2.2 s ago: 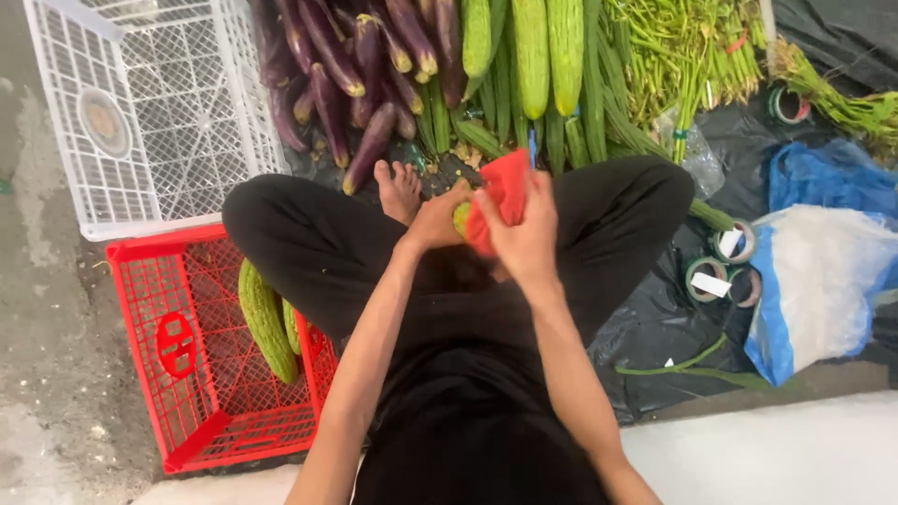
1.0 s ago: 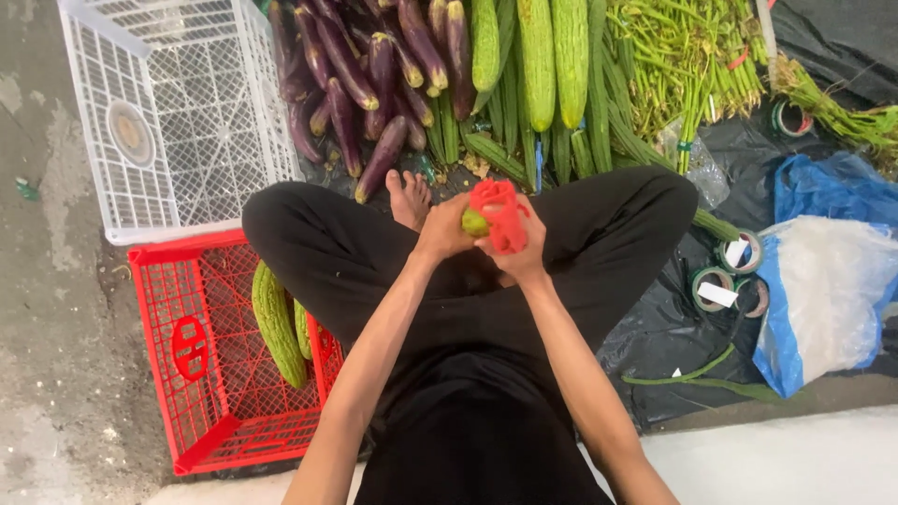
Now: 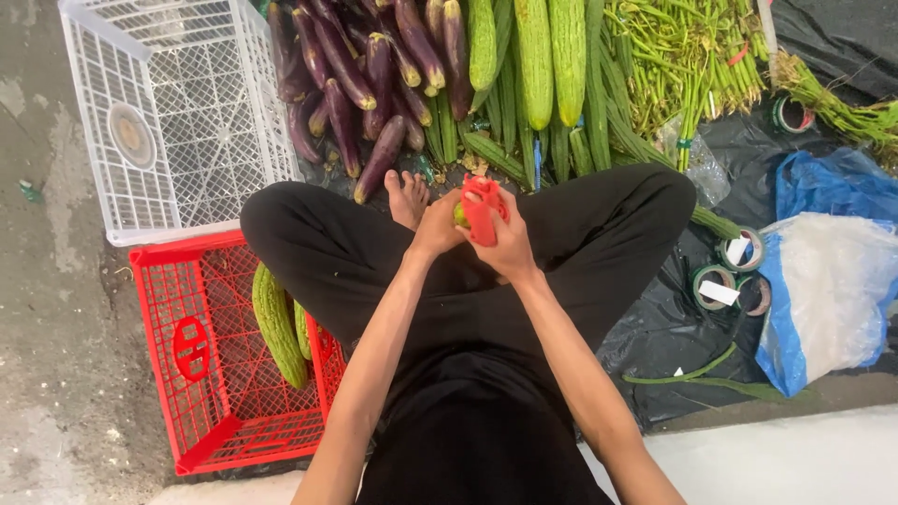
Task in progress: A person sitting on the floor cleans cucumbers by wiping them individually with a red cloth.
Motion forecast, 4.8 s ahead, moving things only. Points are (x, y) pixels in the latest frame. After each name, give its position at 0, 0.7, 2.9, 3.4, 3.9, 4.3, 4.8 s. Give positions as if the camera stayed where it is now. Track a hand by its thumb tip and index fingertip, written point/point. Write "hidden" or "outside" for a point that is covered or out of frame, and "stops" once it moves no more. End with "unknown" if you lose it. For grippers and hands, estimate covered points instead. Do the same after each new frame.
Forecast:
red cloth: (481, 208) (482, 205) (503, 195) (503, 195) (501, 196) (501, 197) (509, 197)
light green cucumber: (462, 215) (465, 213) (479, 198) stops
left hand: (479, 228)/(475, 202) (474, 226)/(469, 206) (389, 187)/(403, 176) (407, 199)/(409, 177) (406, 189)/(405, 167) (443, 230)/(444, 190) (477, 227)/(469, 197)
right hand: (456, 225)/(467, 194) (455, 228)/(472, 194) (465, 214)/(490, 181) (464, 214)/(490, 180) (463, 215)/(486, 183) (462, 217)/(484, 186) (471, 213)/(505, 179)

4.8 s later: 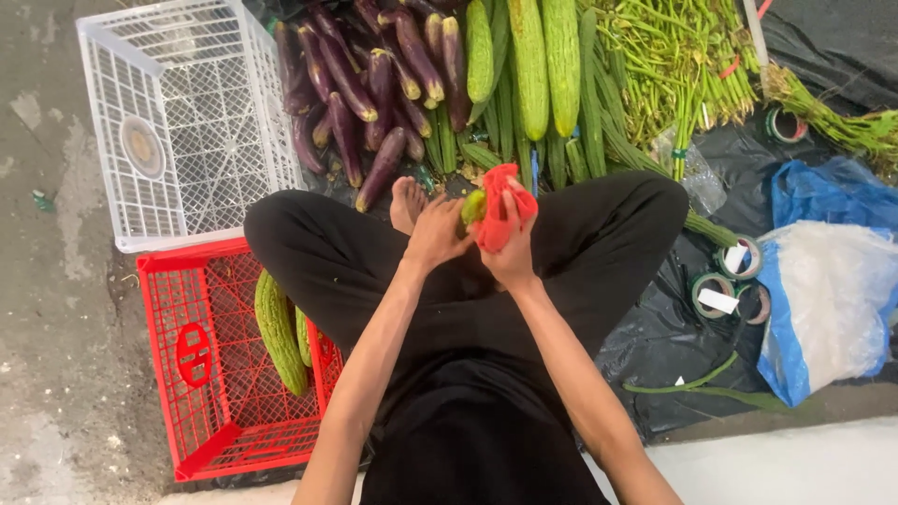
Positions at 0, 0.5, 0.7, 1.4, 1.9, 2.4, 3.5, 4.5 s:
red cloth: (502, 205) (479, 197) (491, 202) (483, 207) (493, 204) (507, 199) (482, 181) (469, 181)
light green cucumber: (474, 208) (472, 209) (471, 210) (464, 218) (471, 211) (427, 181) (487, 190) (487, 190)
left hand: (474, 236)/(466, 207) (476, 243)/(468, 219) (476, 243)/(467, 219) (469, 242)/(460, 228) (478, 237)/(467, 217) (445, 179)/(398, 174) (428, 166)/(410, 166) (433, 170)/(414, 171)
right hand: (466, 221)/(498, 188) (467, 210)/(468, 187) (483, 205)/(480, 191) (488, 198)/(477, 214) (503, 184)/(496, 186) (553, 185)/(532, 173) (519, 180)/(519, 157) (526, 167)/(536, 171)

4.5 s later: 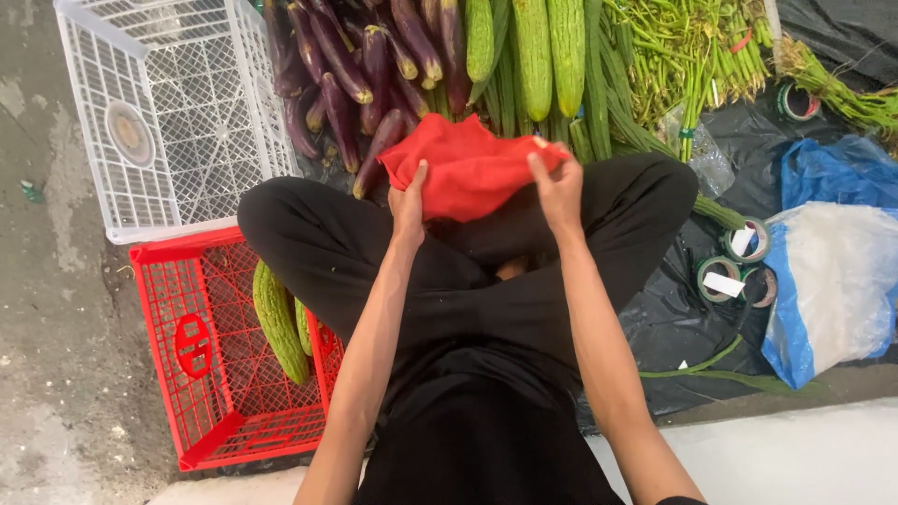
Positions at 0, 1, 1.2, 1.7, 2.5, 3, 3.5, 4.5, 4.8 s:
red cloth: (467, 168) (445, 151) (456, 150) (482, 92) (470, 155) (471, 132) (476, 138) (490, 157) (476, 180)
left hand: (430, 158)/(411, 159) (450, 176)/(378, 161) (439, 178)/(357, 174) (399, 74)/(380, 37) (424, 179)/(395, 154) (420, 163)/(398, 153) (426, 155)/(419, 163) (440, 187)/(430, 178) (458, 196)/(408, 172)
right hand: (526, 153)/(536, 157) (548, 166)/(547, 130) (536, 161)/(544, 136) (578, 77)/(581, 59) (550, 161)/(554, 161) (521, 157)/(549, 141) (531, 161)/(541, 164) (556, 153)/(545, 116) (508, 195)/(494, 173)

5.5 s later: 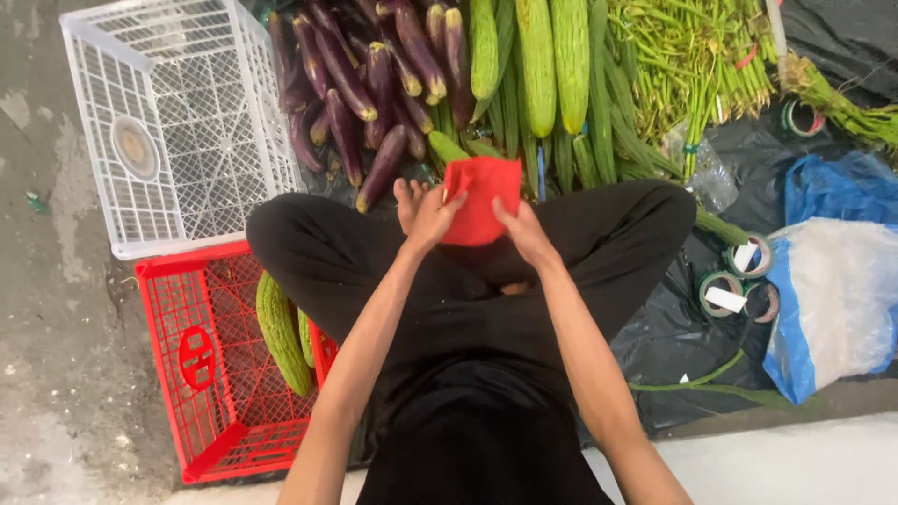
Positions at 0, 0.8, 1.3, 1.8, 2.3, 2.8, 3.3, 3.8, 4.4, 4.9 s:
red cloth: (480, 199) (509, 169) (535, 159) (473, 170) (541, 172) (466, 201) (465, 186) (486, 187) (476, 188) (460, 191)
light green cucumber: (452, 153) (452, 153) (474, 187) (435, 176) (437, 184) (430, 192) (430, 174) (431, 177) (435, 180) (433, 185)
left hand: (461, 195)/(454, 178) (445, 168)/(430, 156) (479, 187)/(472, 155) (455, 173)/(446, 160) (440, 187)/(448, 153) (466, 206)/(465, 167) (451, 188)/(447, 148) (451, 193)/(449, 153) (456, 195)/(455, 155) (459, 197)/(453, 155)
right hand: (495, 202)/(494, 196) (518, 187)/(521, 170) (531, 192)/(532, 161) (474, 211)/(470, 174) (542, 185)/(529, 175) (475, 198)/(499, 162) (465, 205)/(474, 171) (495, 187)/(504, 163) (481, 194)/(487, 173) (442, 224)/(464, 172)

